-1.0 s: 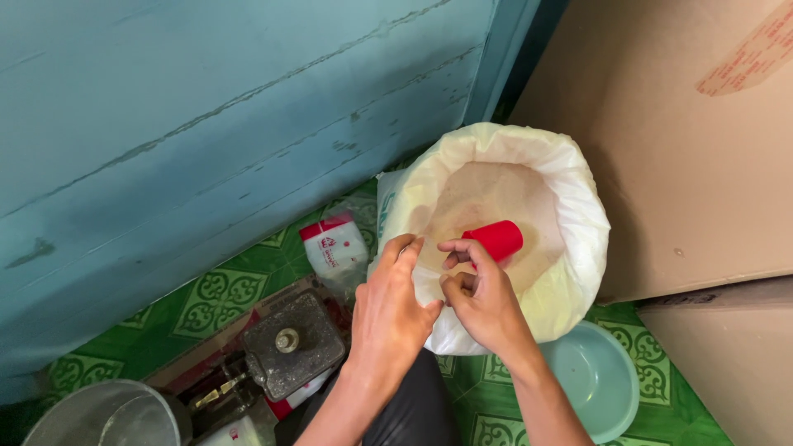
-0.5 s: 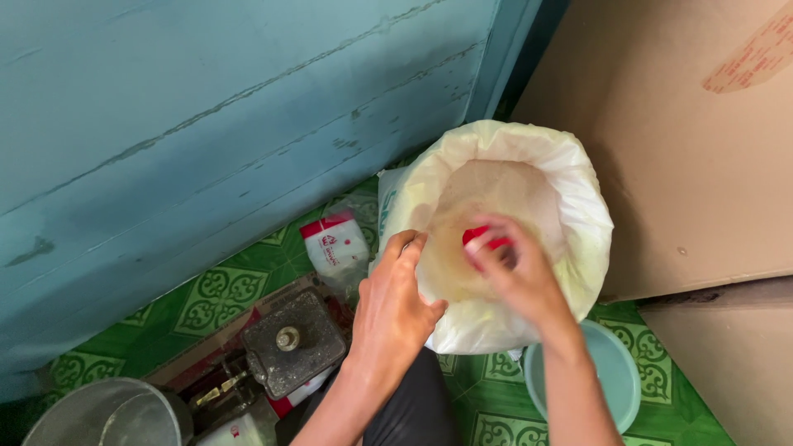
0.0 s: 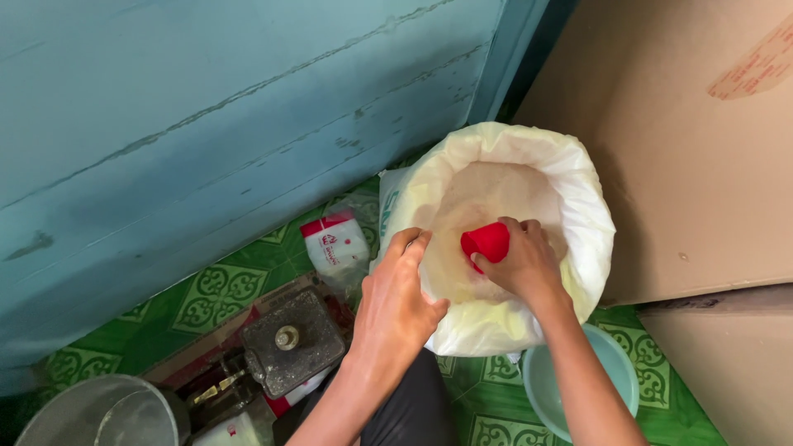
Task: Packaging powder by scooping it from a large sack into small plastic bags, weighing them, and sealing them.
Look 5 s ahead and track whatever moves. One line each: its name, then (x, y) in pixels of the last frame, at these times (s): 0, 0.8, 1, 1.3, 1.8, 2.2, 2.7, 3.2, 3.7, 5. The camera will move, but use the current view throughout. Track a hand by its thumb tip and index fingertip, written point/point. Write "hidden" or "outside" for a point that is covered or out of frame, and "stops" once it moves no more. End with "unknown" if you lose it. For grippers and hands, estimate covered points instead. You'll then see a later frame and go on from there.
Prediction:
red plastic scoop cup: (487, 243) (469, 228) (477, 234) (498, 234) (506, 235) (486, 245) (476, 242) (464, 242) (461, 240) (448, 237)
small clear plastic bag: (431, 270) (432, 267) (432, 267) (437, 264) (441, 259) (440, 259) (440, 257) (431, 257) (430, 256) (417, 253)
left hand: (439, 307)/(429, 238) (438, 306)/(429, 237) (440, 304)/(429, 236) (450, 300)/(433, 229) (449, 294)/(437, 227) (449, 292)/(438, 229) (449, 292)/(439, 230) (446, 290)/(436, 233) (453, 285)/(436, 231) (446, 285)/(434, 252)
right hand: (474, 261)/(502, 225) (453, 247)/(468, 211) (469, 251)/(483, 217) (497, 234)/(506, 213) (510, 235)/(520, 207) (475, 247)/(497, 217) (453, 253)/(493, 218) (439, 253)/(488, 217) (442, 256)/(488, 215) (431, 259)/(478, 220)

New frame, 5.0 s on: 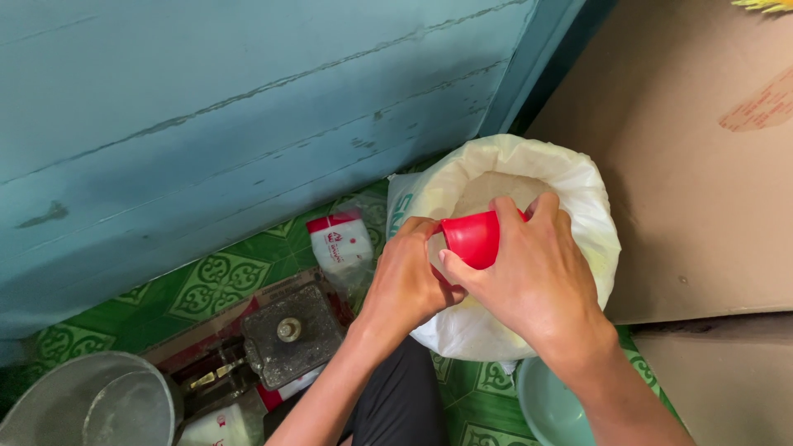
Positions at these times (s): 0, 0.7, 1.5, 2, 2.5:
red plastic scoop cup: (476, 239) (471, 238) (466, 238) (461, 237) (457, 236)
small clear plastic bag: (437, 254) (432, 253) (430, 253) (426, 252) (422, 251)
left hand: (465, 287)/(455, 254) (459, 287)/(440, 228) (453, 285)/(436, 231) stops
right hand: (451, 261)/(500, 226) (445, 258)/(495, 221) (442, 256)/(492, 220) (436, 257)/(484, 223) (430, 255)/(482, 218)

